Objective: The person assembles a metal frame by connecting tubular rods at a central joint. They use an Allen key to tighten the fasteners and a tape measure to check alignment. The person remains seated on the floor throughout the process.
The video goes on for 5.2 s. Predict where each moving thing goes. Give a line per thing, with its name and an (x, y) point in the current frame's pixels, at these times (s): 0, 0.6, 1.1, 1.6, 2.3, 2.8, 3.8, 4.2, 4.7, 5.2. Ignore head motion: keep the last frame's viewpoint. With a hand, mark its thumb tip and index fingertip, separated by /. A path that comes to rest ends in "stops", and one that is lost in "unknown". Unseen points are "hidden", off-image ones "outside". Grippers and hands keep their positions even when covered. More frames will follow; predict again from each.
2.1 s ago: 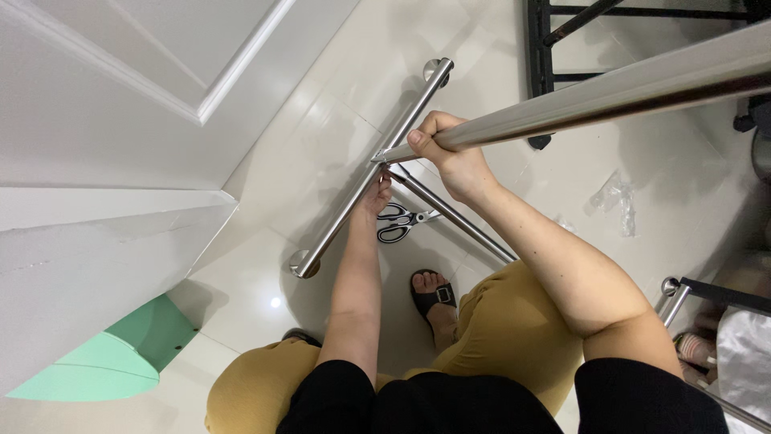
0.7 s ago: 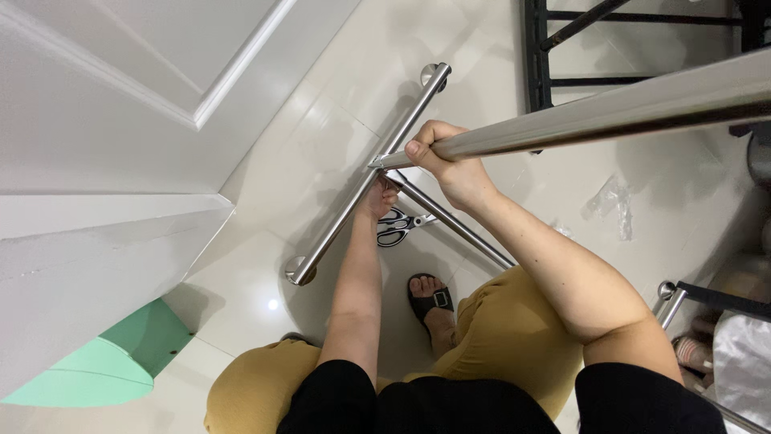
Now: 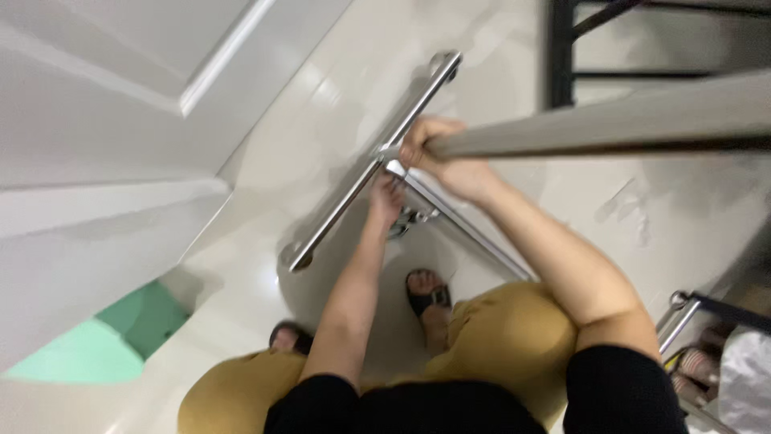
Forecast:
small metal Allen key: hidden hidden hidden (396, 220) (410, 198) (419, 180) (371, 166) stops
left hand: (390, 172)/(395, 166) (379, 179)/(384, 180) (372, 193)/(373, 197) (391, 210)/(397, 208) (402, 201)/(397, 194) (365, 172)/(349, 159) (390, 154)/(374, 153) stops
right hand: (397, 149)/(416, 156) (383, 127)/(403, 135) (370, 129)/(388, 132) (416, 209)/(400, 198) (418, 200)/(408, 194) (426, 177)/(418, 178) (381, 168)/(374, 172) (377, 166)/(368, 166) (372, 163)/(366, 167) (374, 160)/(370, 165)

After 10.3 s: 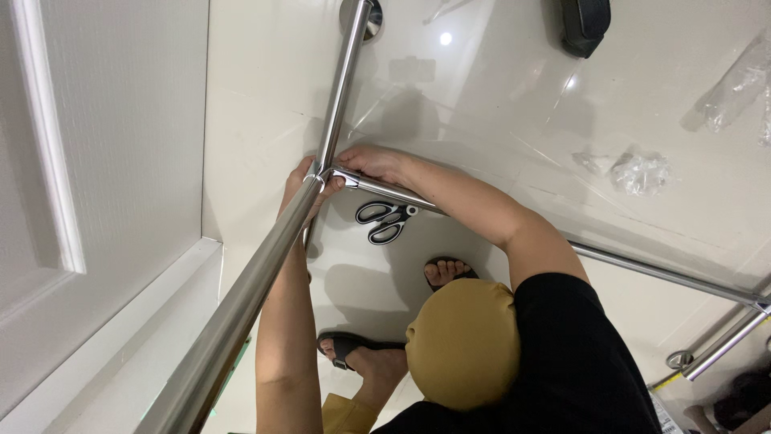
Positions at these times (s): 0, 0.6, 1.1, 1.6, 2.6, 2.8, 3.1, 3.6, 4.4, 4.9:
small metal Allen key: (340, 168) (339, 166) (341, 169) (340, 168) (341, 169) (341, 168) (351, 139) (386, 132) (395, 174) (382, 158)
left hand: (348, 182)/(331, 162) (348, 182)/(329, 160) (349, 184)/(328, 162) (347, 180)/(327, 160) (348, 183)/(331, 163) (348, 181)/(331, 162) (345, 180)/(331, 164) (343, 181)/(330, 159) (388, 178)/(389, 177) (362, 180)/(367, 190)
right hand: (335, 170)/(334, 178) (332, 169)/(328, 177) (338, 165)/(340, 179) (336, 165)/(333, 180) (334, 164)/(330, 181) (334, 161)/(325, 176) (348, 142)/(347, 146) (380, 145)/(381, 135) (406, 179)/(397, 178) (410, 164)/(398, 154)

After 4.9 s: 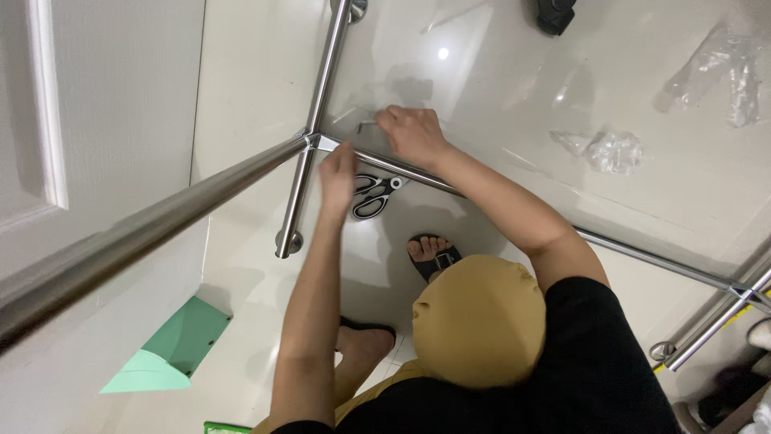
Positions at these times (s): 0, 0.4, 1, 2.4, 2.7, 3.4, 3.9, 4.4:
small metal Allen key: (366, 124) (350, 134) (336, 141) (332, 138) (329, 138) (336, 147) (336, 149) (347, 112)
left hand: (348, 147)/(352, 160) (329, 136)/(313, 131) (330, 143)/(319, 137) (330, 149)/(317, 136) (329, 152)/(317, 140) (330, 153)/(318, 146) (329, 150)/(317, 141) (330, 151)/(316, 136)
right hand: (393, 132)/(382, 120) (368, 139)/(366, 139) (348, 142)/(352, 148) (340, 136)/(342, 141) (335, 132)/(339, 141) (341, 149)/(341, 157) (341, 158)/(336, 162) (355, 123)/(345, 111)

